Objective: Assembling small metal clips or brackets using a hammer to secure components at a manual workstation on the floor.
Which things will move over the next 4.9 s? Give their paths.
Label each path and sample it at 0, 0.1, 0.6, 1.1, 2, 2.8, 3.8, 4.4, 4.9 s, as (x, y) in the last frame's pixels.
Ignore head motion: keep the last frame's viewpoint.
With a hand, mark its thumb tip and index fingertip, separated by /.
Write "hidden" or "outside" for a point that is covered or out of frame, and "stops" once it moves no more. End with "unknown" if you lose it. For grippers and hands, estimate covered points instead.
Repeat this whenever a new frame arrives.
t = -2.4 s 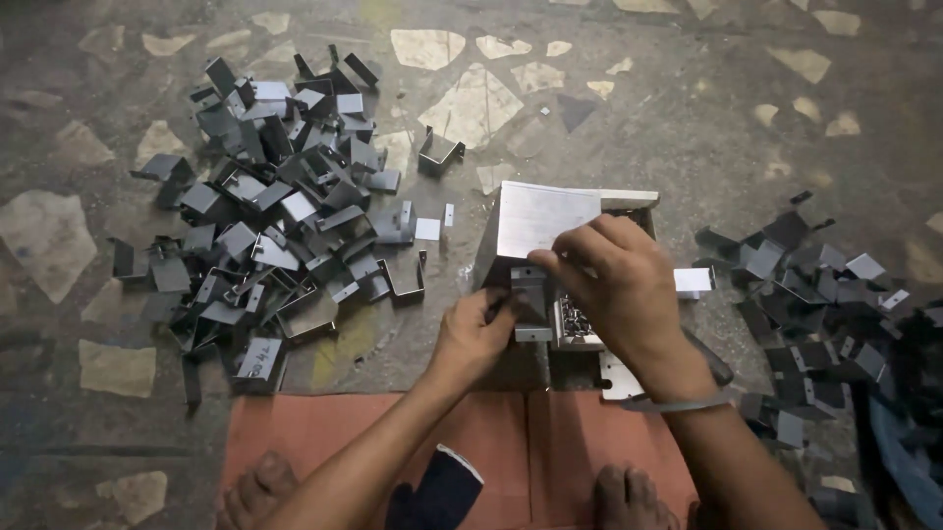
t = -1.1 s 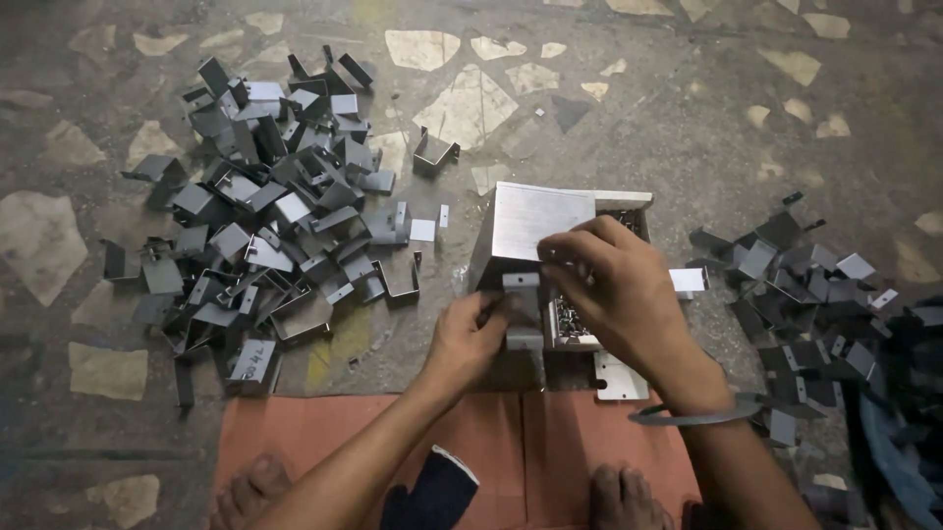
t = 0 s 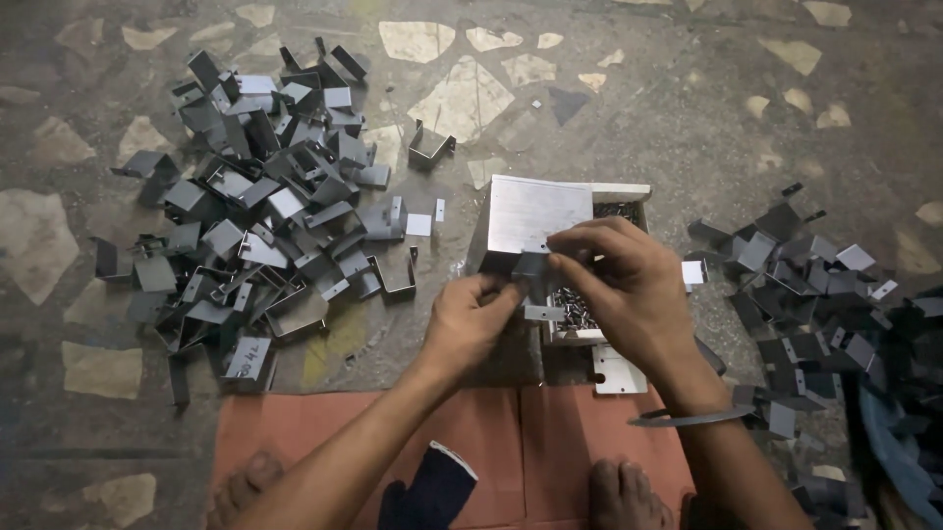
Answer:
hammer with dark handle: (706, 355) (706, 355) (706, 355) (706, 355) (763, 198) hidden (605, 253) (633, 294) (633, 294)
grey U-shaped metal bracket: (538, 280) (538, 280) (536, 280) (533, 280) (540, 278) (543, 274) (436, 195) hidden hidden
left hand: (519, 287)/(519, 305) (522, 285)/(520, 308) (520, 284)/(522, 301) (518, 287)/(521, 305) (520, 285)/(515, 297) (521, 279)/(519, 293) (420, 230)/(442, 231) (488, 335)/(504, 348) (486, 346)/(501, 360)
right hand: (555, 261)/(551, 242) (555, 260)/(551, 241) (554, 261)/(551, 241) (553, 263)/(551, 244) (753, 247)/(732, 256) (597, 475)/(609, 451) (599, 306)/(589, 273) (559, 324)/(558, 303) (570, 323)/(558, 296)

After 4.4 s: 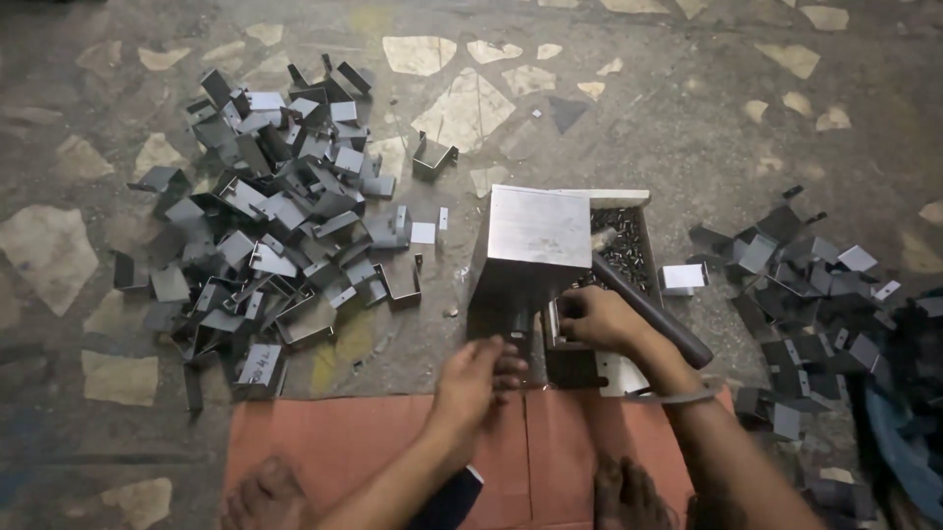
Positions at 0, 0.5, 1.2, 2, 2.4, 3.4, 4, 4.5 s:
hammer with dark handle: (637, 299) (637, 299) (637, 299) (637, 299) (637, 299) (637, 299) (637, 299) (621, 286)
grey U-shaped metal bracket: (684, 277) (684, 277) (684, 277) (713, 246) (545, 321) (535, 284) stops
left hand: (493, 340)/(508, 352) (491, 351)/(506, 364) (486, 355)/(500, 367) (511, 352)/(526, 362) (529, 320)/(555, 320) (516, 294)/(526, 309) (519, 286)/(521, 308) (523, 287)/(523, 310)
right hand: (563, 329)/(562, 307) (574, 328)/(562, 301) (544, 268)/(545, 254) (739, 247)/(750, 235) (560, 367)/(558, 344) (556, 262)/(554, 248) (554, 262)/(552, 248) (619, 302)/(640, 289)

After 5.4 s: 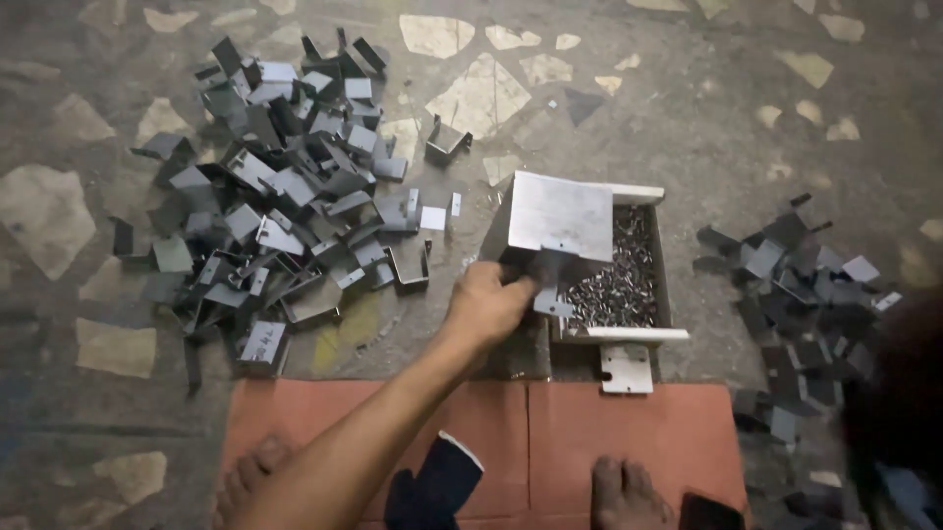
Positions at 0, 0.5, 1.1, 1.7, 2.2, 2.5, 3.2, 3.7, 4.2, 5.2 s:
hammer with dark handle: (661, 293) (683, 298) (632, 276) (671, 300) (733, 338) stops
grey U-shaped metal bracket: (556, 278) (556, 285) (543, 284) (546, 282) (544, 286) (540, 286) (522, 294) (527, 300) (530, 296) (565, 277)
small metal rivet: hidden hidden hidden hidden hidden hidden (636, 216) (549, 239) (549, 245) (556, 246)
left hand: (537, 276)/(528, 295) (537, 284)/(525, 294) (538, 284)/(534, 300) (512, 281)/(533, 291) (533, 277)/(535, 293) (531, 275)/(532, 294) (520, 284)/(514, 302) (520, 293)/(522, 302) (529, 292)/(531, 311) (545, 288)/(539, 309)
right hand: (610, 485)/(614, 469) (682, 363)/(692, 357) (632, 297)/(651, 286) (580, 276)/(581, 247) (620, 257)/(622, 260) (574, 309)/(575, 307) (650, 226)/(650, 224) (564, 265)/(561, 231) (569, 258)/(565, 237) (591, 261)/(583, 242)

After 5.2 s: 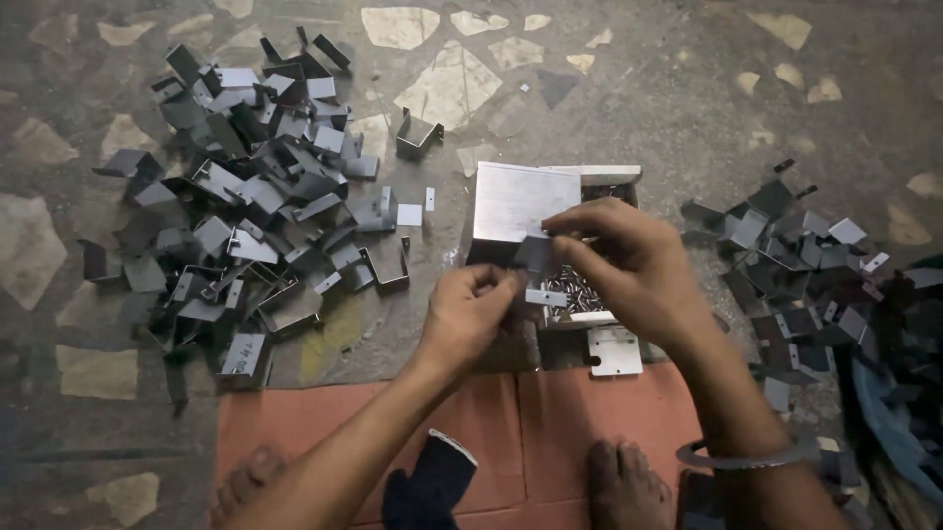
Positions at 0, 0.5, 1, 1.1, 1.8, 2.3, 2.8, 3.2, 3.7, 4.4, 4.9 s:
hammer with dark handle: (703, 318) (703, 318) (703, 318) (703, 318) (627, 263) (636, 260) (664, 275) (685, 285) (617, 257) (694, 335) (694, 335)
grey U-shaped metal bracket: (539, 265) (529, 268) (532, 269) (531, 269) (527, 269) (527, 269) (527, 269) (528, 273) (399, 262) hidden hidden
left hand: (521, 277)/(518, 300) (516, 279)/(514, 298) (517, 280)/(516, 299) (517, 279)/(515, 300) (516, 268)/(512, 291) (509, 270)/(506, 286) (510, 268)/(504, 289) (509, 275)/(501, 294) (392, 266)/(403, 262) (442, 396)/(430, 378) (452, 387)/(439, 376)
right hand: (562, 247)/(553, 228) (552, 244)/(555, 210) (553, 246)/(556, 211) (553, 246)/(556, 211) (624, 280)/(641, 269) (642, 282)/(653, 267) (595, 486)/(603, 440) (670, 327)/(667, 331) (626, 286)/(630, 261) (546, 308)/(553, 301) (573, 293)/(568, 281)

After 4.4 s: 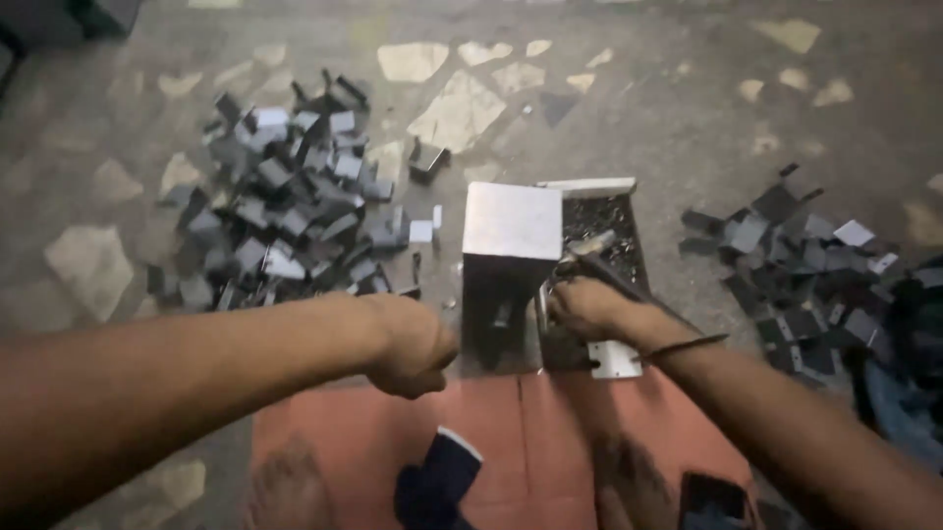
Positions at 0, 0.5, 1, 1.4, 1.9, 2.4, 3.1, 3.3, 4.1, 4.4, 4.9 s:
hammer with dark handle: (626, 287) (626, 287) (626, 287) (626, 287) (626, 287) (626, 287) (626, 287) (626, 287) (626, 287) (626, 287) (616, 263)
grey U-shaped metal bracket: hidden hidden hidden hidden hidden (789, 287) (524, 298) (524, 276) (524, 266) stops
small metal rivet: hidden hidden (540, 223) (508, 234) (516, 238) stops
left hand: (447, 383)/(438, 368) (462, 379)/(452, 370) (441, 393)/(428, 383) (438, 389)/(428, 378) (440, 387)/(429, 376) (466, 381)/(455, 365) (526, 296)/(536, 298) (524, 284)/(528, 285) (519, 274)/(514, 274) stops
right hand: (560, 308)/(567, 302) (583, 292)/(580, 281) (556, 233)/(552, 222) (526, 253)/(515, 228) (750, 300)/(800, 271) (807, 279)/(819, 286) (528, 321)/(529, 285) (541, 259)/(546, 232) (539, 248)/(548, 234) (541, 245)/(548, 233) (623, 280)/(641, 269)

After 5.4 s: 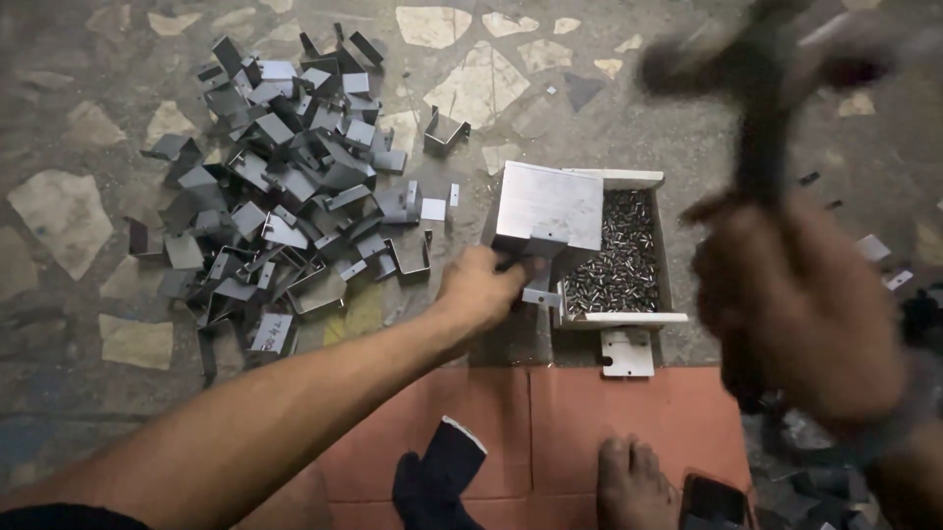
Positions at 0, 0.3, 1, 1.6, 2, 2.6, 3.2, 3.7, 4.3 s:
hammer with dark handle: (763, 169) (653, 225) (663, 244) (675, 266) (649, 269) (644, 284) stops
grey U-shaped metal bracket: (544, 266) (545, 264) (545, 263) (549, 268) (532, 312) (534, 289) (547, 278) (531, 274) (540, 279)
left hand: (540, 265)/(520, 280) (540, 265)/(525, 268) (538, 265)/(515, 275) (536, 268)/(520, 273) (516, 331)/(521, 308) (518, 330)/(520, 296) (518, 253)/(536, 286) (528, 267)/(518, 279) (535, 280)/(534, 294)
right hand: (738, 210)/(705, 220) (632, 346)/(640, 328) (609, 469)/(616, 439) (661, 299)/(660, 317) (661, 283)/(683, 282) (566, 297)/(567, 294) (639, 231)/(640, 234) (568, 303)/(567, 290) (614, 215)/(613, 212)

